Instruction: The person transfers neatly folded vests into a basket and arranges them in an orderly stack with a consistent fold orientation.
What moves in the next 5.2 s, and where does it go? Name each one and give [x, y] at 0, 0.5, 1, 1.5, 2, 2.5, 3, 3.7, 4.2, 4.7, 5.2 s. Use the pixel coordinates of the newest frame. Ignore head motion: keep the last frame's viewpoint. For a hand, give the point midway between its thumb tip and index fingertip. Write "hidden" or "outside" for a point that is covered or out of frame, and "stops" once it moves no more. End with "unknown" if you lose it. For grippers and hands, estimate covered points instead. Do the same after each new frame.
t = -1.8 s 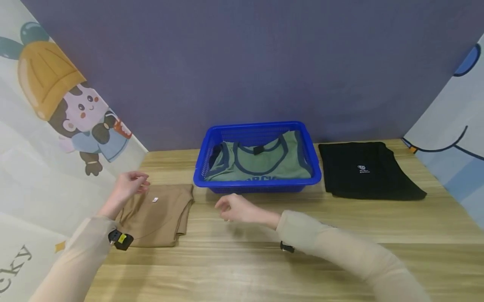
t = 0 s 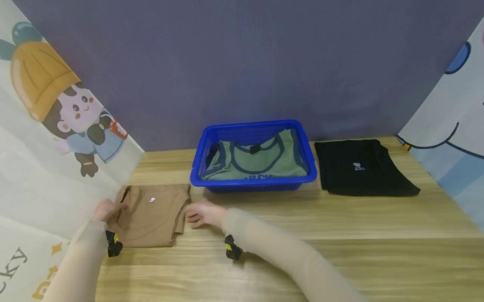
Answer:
folded brown vest: [151, 216] [151, 216] [151, 216] [150, 217] [147, 217] [145, 208] [146, 195] [155, 174] [177, 162] [199, 153] [223, 147]
right hand: [186, 211] [183, 209] [172, 217] [174, 215] [169, 210] [170, 193] [174, 180] [188, 157] [208, 149] [232, 141] [257, 133]

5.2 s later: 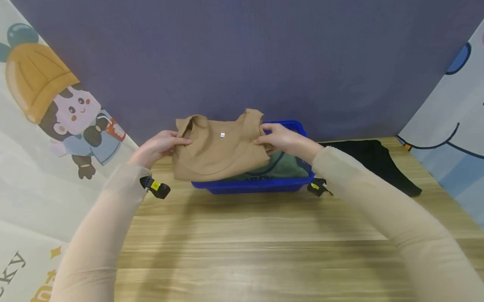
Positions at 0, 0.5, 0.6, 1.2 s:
folded brown vest: [221, 148] [238, 137] [241, 137] [250, 145]
left hand: [192, 141] [209, 130] [213, 130] [223, 137]
right hand: [255, 134] [271, 124] [274, 124] [286, 130]

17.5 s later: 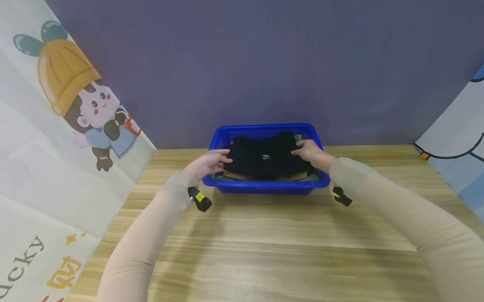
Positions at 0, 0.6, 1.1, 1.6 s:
left hand: [232, 156] [236, 159] [232, 167] [232, 167]

